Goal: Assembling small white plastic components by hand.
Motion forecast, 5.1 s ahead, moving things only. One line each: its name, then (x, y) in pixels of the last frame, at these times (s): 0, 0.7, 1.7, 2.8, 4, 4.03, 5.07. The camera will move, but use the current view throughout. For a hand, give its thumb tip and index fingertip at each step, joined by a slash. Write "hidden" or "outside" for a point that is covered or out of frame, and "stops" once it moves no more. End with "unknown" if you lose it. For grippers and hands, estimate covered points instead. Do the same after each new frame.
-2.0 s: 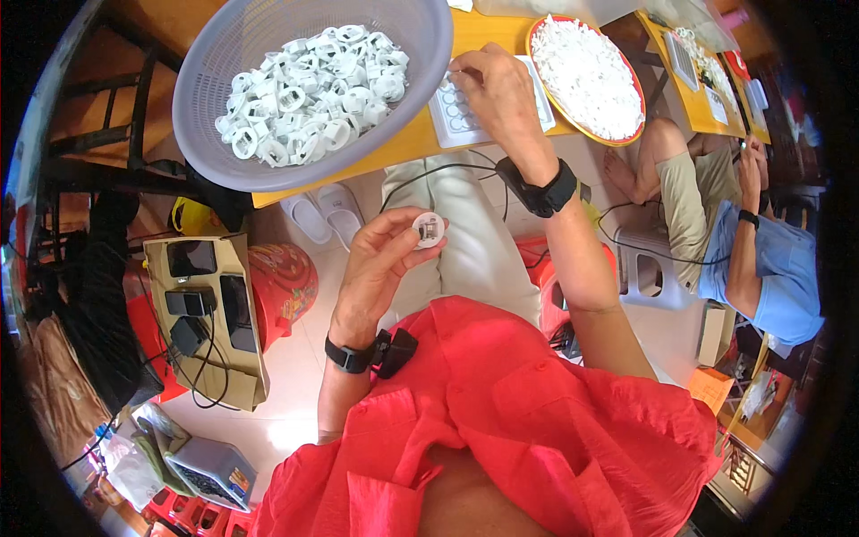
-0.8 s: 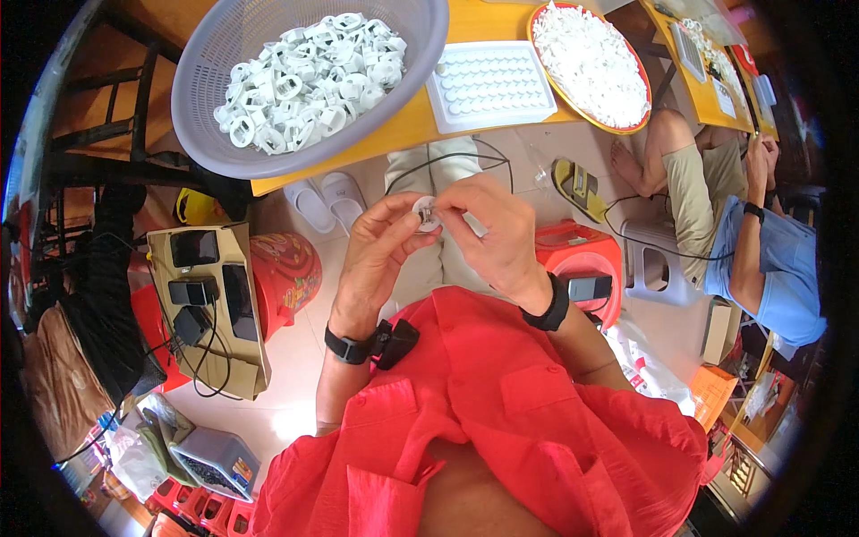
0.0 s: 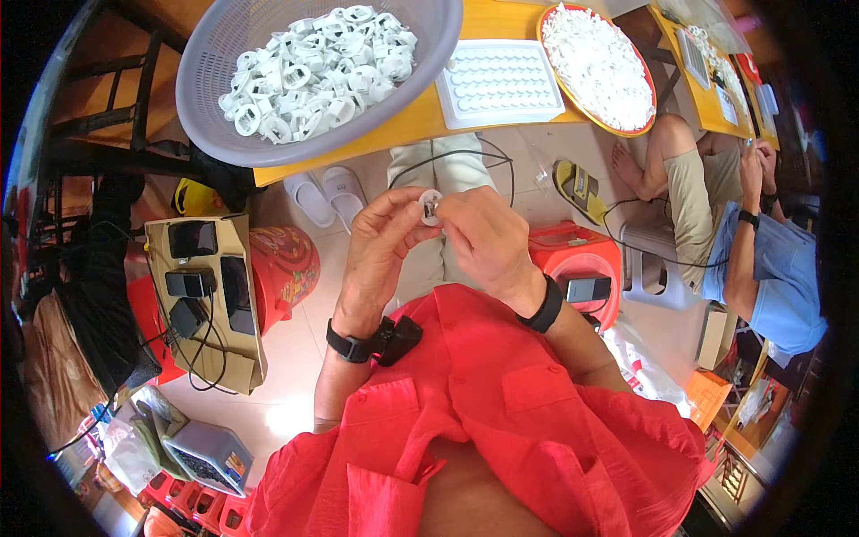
small white plastic cover: hidden hidden hidden hidden (605, 71) (605, 71) (490, 171)
left hand: (413, 208)/(426, 192) (416, 208)/(426, 196) (429, 202)/(446, 191) (421, 213)/(435, 202) (423, 217)/(436, 206) (423, 216)/(437, 206) (418, 211)/(438, 200)
right hand: (452, 218)/(443, 204) (444, 211)/(443, 207) (456, 200)/(459, 186) (598, 81)/(599, 73) (607, 74)/(601, 64) (608, 74)/(602, 63) (501, 166)/(487, 155)

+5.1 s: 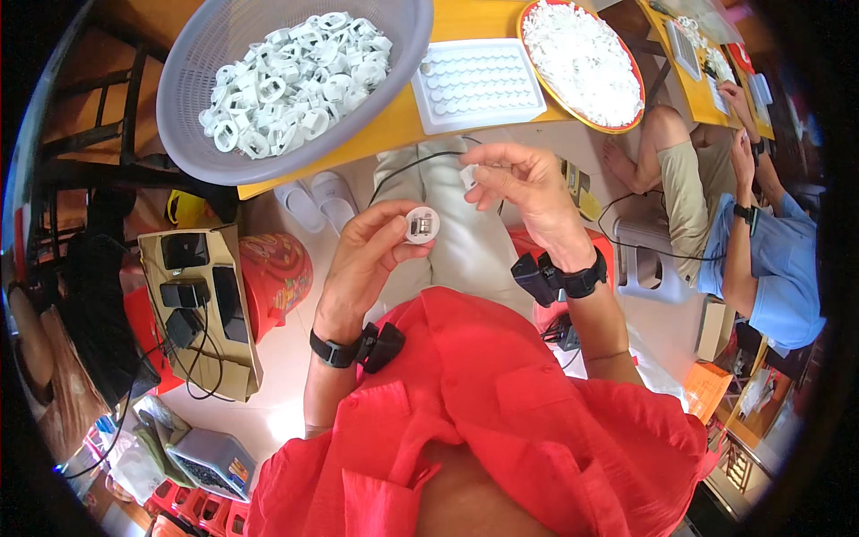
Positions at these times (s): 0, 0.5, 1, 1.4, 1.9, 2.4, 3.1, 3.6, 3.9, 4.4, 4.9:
small white plastic cover: (470, 176) (459, 191) (432, 219) (422, 229) (423, 224) hidden hidden hidden hidden hidden hidden
left hand: (397, 220)/(418, 208) (394, 217)/(415, 205) (400, 218)/(420, 206) (406, 220)/(422, 207) (403, 217)/(420, 206) (410, 219)/(422, 205) (419, 214)/(425, 203) (421, 219)/(425, 207) (423, 221)/(429, 207) (415, 215)/(421, 203) (423, 230)/(421, 202)
right hand: (480, 170)/(467, 159) (467, 191)/(461, 181) (446, 217)/(437, 202) (436, 226)/(429, 216) (435, 222)/(434, 215) (433, 224)/(430, 218) (433, 213)/(433, 207) (432, 217)/(435, 213) (439, 212)/(439, 211) (428, 219)/(433, 210) (434, 217)/(433, 207)

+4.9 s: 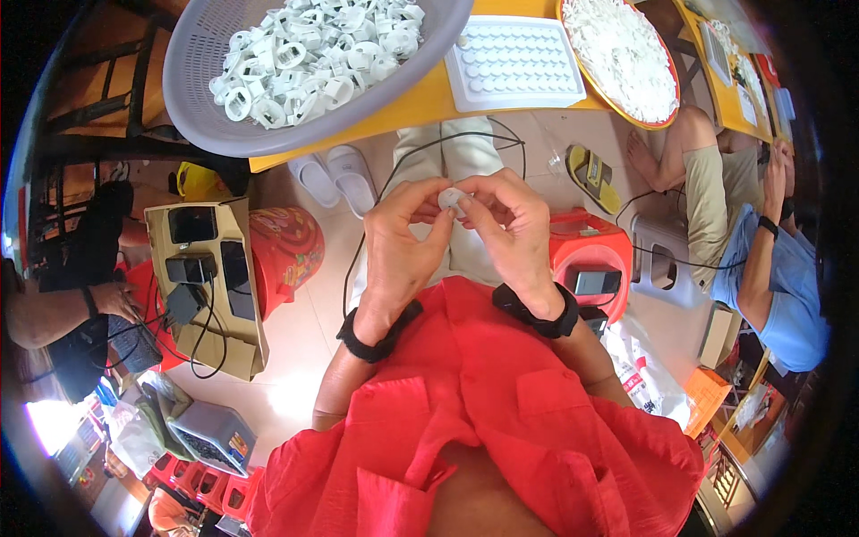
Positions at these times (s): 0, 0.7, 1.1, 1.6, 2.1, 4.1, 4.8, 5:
round white plastic light housing: (452, 203) (457, 198) (452, 189) (440, 191) (433, 201) hidden hidden hidden
round white plastic light housing: hidden hidden hidden hidden hidden (413, 178) (464, 189) (468, 185)
left hand: (449, 212)/(448, 183) (443, 210)/(451, 183) (443, 204)/(445, 176) (431, 201)/(434, 176) (425, 205)/(432, 189) (387, 182)/(415, 149) (436, 190)/(452, 170) (442, 186)/(455, 166)
right hand: (463, 200)/(461, 189) (468, 207)/(459, 182) (465, 200)/(460, 178) (447, 207)/(456, 192) (445, 208)/(448, 198) (445, 188)/(421, 175) (468, 214)/(467, 165) (470, 208)/(469, 159)

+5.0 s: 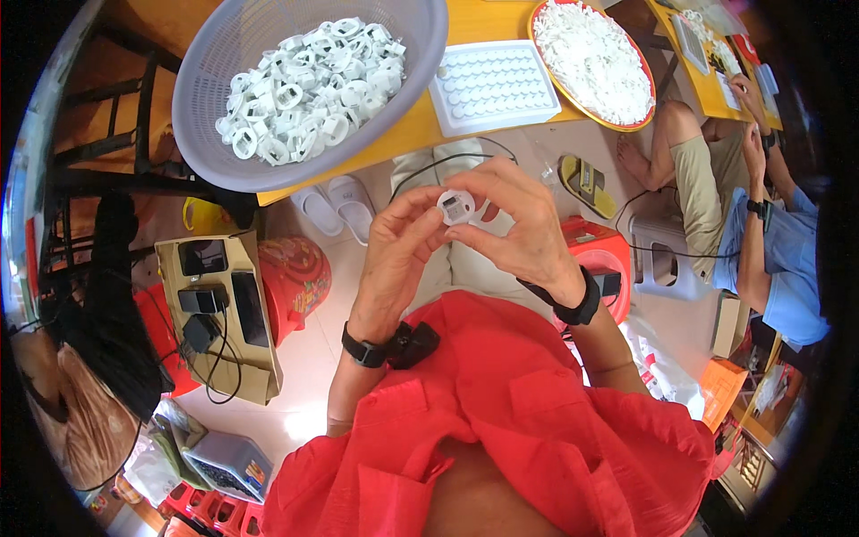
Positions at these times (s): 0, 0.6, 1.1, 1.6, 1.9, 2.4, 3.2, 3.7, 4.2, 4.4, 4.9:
round white plastic light housing: (456, 207) (442, 221) (432, 217) (427, 208) (441, 207) (446, 214) (438, 216) (432, 218) (431, 218) (434, 217) (441, 212)
left hand: (433, 209)/(444, 190) (417, 214)/(437, 194) (407, 220)/(429, 198) (403, 211)/(423, 193) (422, 209)/(437, 189) (435, 216)/(445, 197) (415, 215)/(433, 199) (409, 219)/(428, 201) (408, 218)/(428, 201) (409, 216)/(429, 200) (422, 213)/(437, 196)
right hand: (460, 228)/(455, 183) (464, 225)/(444, 191) (447, 75)/(450, 66) (464, 145)/(458, 141) (464, 207)/(462, 200) (465, 217)/(462, 209) (475, 73)/(471, 64) (441, 58)/(443, 54) (439, 54)/(443, 55) (452, 56)/(452, 52) (465, 207)/(464, 197)

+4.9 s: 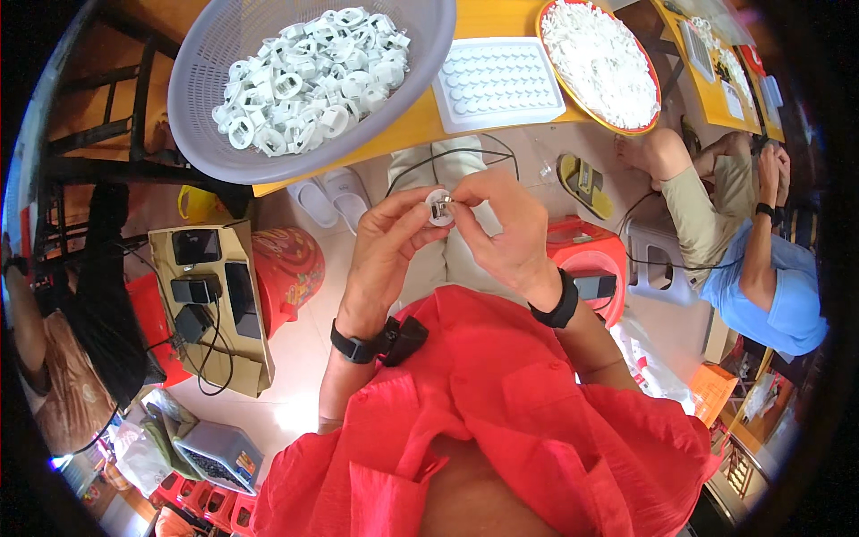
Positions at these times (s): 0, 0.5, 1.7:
round white plastic light housing: (440, 207) (438, 207) (450, 223)
left hand: (421, 207)/(436, 190) (423, 207)/(434, 191) (440, 220)/(451, 206)
right hand: (464, 203)/(464, 193) (460, 210)/(453, 198) (456, 221)/(461, 209)

